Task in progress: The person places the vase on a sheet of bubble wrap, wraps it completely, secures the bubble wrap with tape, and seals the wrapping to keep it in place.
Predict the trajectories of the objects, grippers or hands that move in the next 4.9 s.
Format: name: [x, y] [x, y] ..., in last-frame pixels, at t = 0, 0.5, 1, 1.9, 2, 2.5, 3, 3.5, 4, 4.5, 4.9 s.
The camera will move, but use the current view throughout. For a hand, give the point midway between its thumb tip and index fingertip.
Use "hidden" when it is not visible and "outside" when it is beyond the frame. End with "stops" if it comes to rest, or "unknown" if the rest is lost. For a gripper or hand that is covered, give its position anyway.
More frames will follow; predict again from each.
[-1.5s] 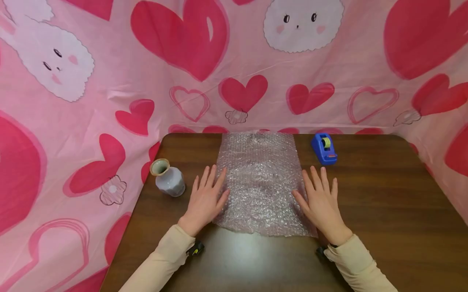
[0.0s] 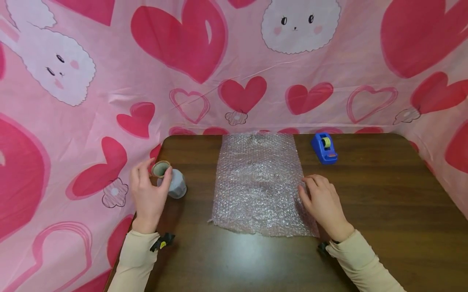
pale blue ceramic vase: [173, 182] [172, 181] [172, 181] [191, 181] [195, 180] [224, 180] [251, 184] [260, 184] [261, 186] [263, 189] [263, 191]
left hand: [160, 165] [161, 170] [164, 171] [187, 172] [193, 171] [225, 172] [255, 176] [261, 173] [261, 176] [259, 178] [255, 179]
right hand: [303, 186] [304, 187] [303, 188] [298, 189] [297, 189] [289, 189] [269, 193] [264, 191] [265, 194] [266, 197] [267, 199]

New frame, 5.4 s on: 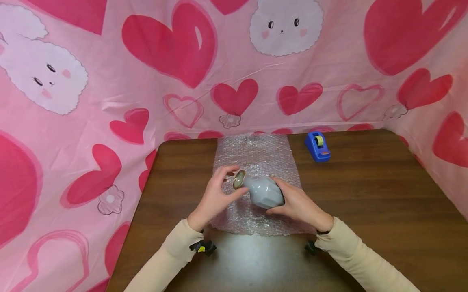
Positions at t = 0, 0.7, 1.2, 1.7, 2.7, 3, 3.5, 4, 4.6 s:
pale blue ceramic vase: [260, 191] [258, 201] [258, 204] [256, 207] [257, 212] [257, 213] [258, 213] [260, 213] [261, 212]
left hand: [244, 181] [258, 203] [250, 208] [242, 213] [242, 219] [242, 220] [254, 215] [259, 217] [263, 220]
right hand: [269, 196] [265, 206] [266, 209] [265, 210] [271, 214] [271, 215] [270, 221] [270, 216] [270, 213]

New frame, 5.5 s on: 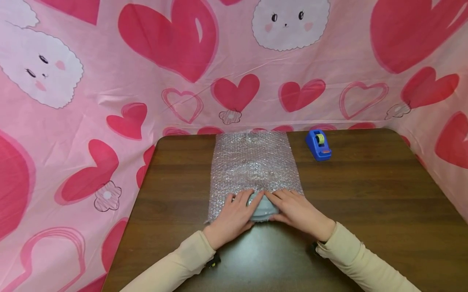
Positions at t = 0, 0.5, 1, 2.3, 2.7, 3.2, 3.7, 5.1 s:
left hand: [260, 209] [259, 209] [258, 208] [258, 201] [260, 202] [261, 199] [260, 198] [259, 202]
right hand: [268, 207] [268, 206] [270, 201] [265, 206] [263, 197] [265, 203] stops

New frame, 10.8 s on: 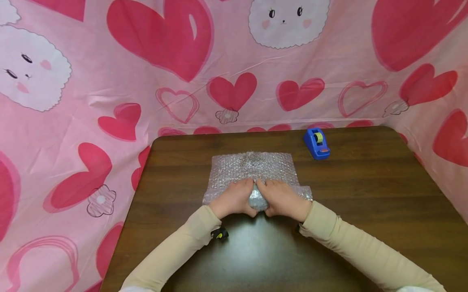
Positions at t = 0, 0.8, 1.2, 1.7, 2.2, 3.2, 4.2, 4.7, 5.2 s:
right hand: [263, 200] [264, 203] [263, 203] [262, 200] [263, 201] [262, 198] [265, 200] [264, 197] [263, 189]

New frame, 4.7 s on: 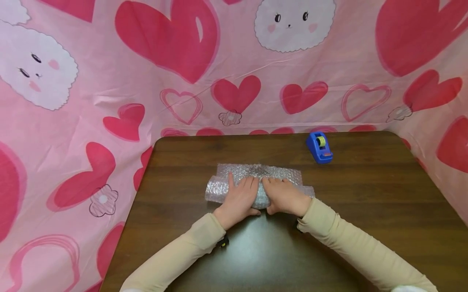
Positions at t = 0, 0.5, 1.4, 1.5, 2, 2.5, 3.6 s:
right hand: [266, 200] [266, 192] [263, 197] [263, 198] [265, 199] [265, 197] [265, 190]

